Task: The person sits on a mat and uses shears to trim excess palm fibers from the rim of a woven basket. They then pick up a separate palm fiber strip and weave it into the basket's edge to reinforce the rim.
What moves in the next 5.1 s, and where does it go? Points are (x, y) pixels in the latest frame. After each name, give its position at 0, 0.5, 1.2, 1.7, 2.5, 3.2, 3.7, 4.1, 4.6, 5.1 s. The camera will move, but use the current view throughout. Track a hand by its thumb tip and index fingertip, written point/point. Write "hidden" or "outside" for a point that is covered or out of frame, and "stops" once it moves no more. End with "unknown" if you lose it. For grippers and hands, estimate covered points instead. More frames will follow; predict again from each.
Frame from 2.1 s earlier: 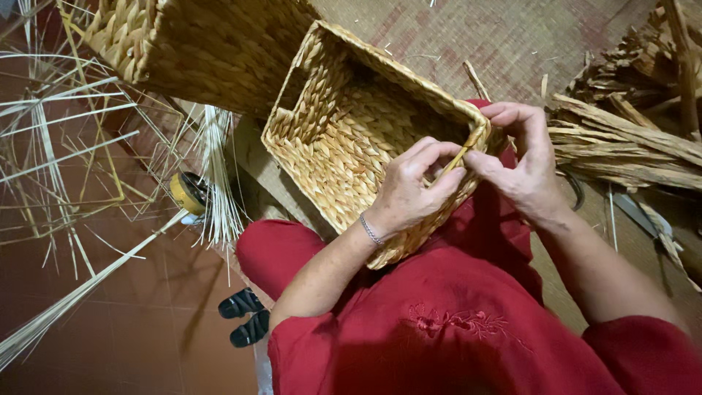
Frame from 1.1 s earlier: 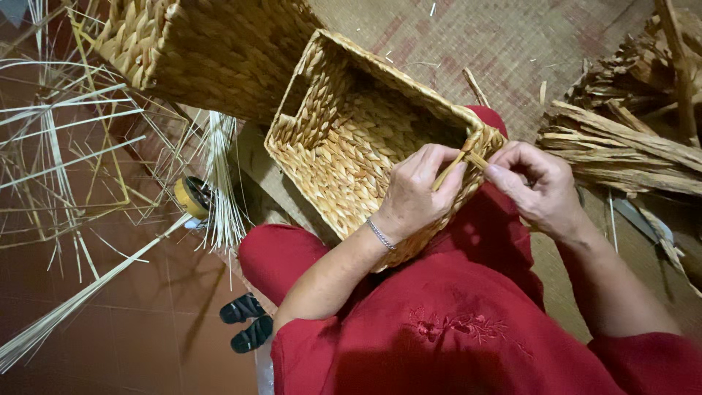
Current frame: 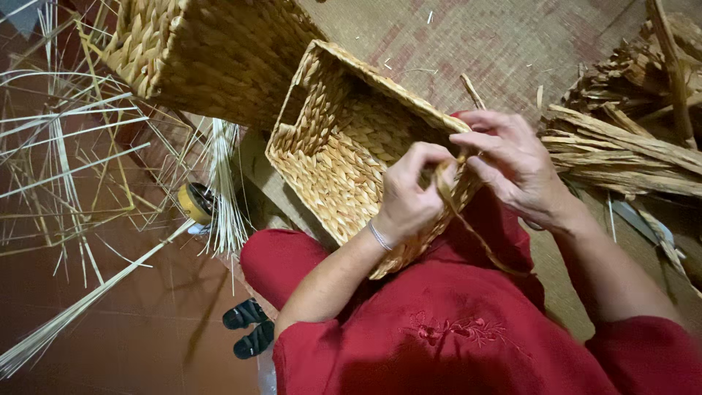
long flat palm fiber strip: (461, 219) (419, 153) (309, 116) (287, 121) (346, 122) (345, 132) (354, 99) (351, 116) (355, 135) (450, 160)
left hand: (448, 166)/(446, 155) (394, 128)/(405, 124) (288, 106)/(222, 93) (274, 116)/(289, 113) (430, 161)/(424, 147) (436, 163)/(432, 136) (445, 159)/(439, 144) (441, 157)/(447, 131) (451, 177)/(432, 115) (449, 173)/(423, 119)
right hand: (473, 162)/(461, 141) (466, 157)/(462, 136) (461, 169)/(465, 134) (457, 171)/(465, 131) (452, 167)/(485, 122) (453, 167)/(473, 154) (452, 168)/(466, 155) (453, 167)/(466, 152) (459, 162)/(469, 155) (514, 247)/(518, 249)

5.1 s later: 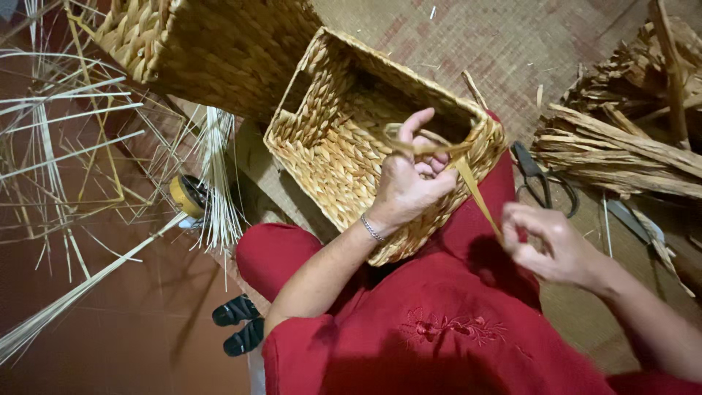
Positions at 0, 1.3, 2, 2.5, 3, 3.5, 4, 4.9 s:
long flat palm fiber strip: (455, 157) (504, 226) (511, 227) (496, 203) (462, 219) (464, 197) (422, 157) (316, 116)
left hand: (454, 170)/(429, 114) (450, 164)/(452, 148) (456, 178)/(467, 147) (460, 186)/(469, 156) (451, 197)/(456, 174) (438, 166)/(445, 154) (379, 145)/(384, 137) (292, 120)/(272, 91)
right hand: (516, 245)/(520, 246) (533, 241)/(526, 222) (476, 193)/(481, 188) (508, 194)/(497, 203) (465, 165)/(457, 139) (460, 163)/(458, 144) (458, 166)/(460, 145) (459, 168)/(461, 127)

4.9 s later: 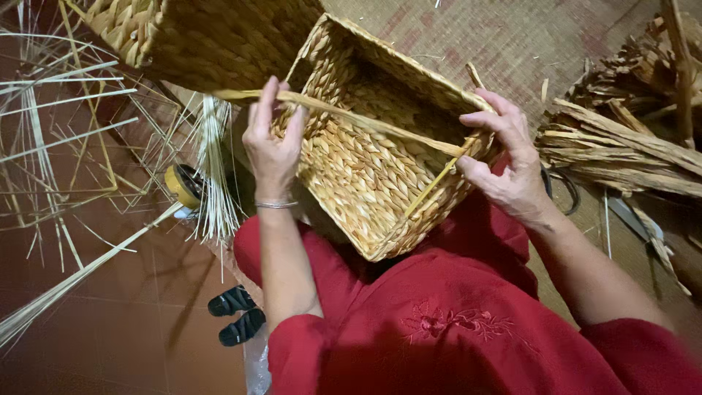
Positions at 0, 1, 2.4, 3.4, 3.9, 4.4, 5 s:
long flat palm fiber strip: (318, 105) (367, 112) (386, 99) (403, 113) (462, 167) (469, 216) (484, 229)
left hand: (293, 108)/(274, 78) (436, 147)/(428, 135) (445, 151)/(441, 136) (446, 173)/(434, 167) (449, 168)/(429, 154) (445, 167)/(421, 146) (445, 164)/(449, 142)
right hand: (463, 163)/(467, 121) (459, 161)/(487, 113) (461, 162)/(466, 156) (483, 177)/(488, 174) (526, 250)/(527, 246) (475, 233)/(488, 238) (493, 247)/(483, 217)

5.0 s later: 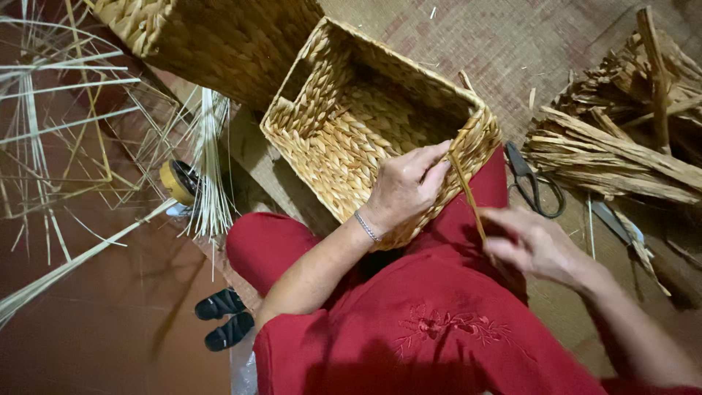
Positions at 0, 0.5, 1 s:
long flat palm fiber strip: (480, 228) (436, 215) (408, 169)
left hand: (446, 162)/(450, 141) (456, 175)/(442, 153) (409, 127)/(411, 136)
right hand: (489, 247)/(480, 217) (427, 231)/(447, 231) (457, 134)/(467, 80)

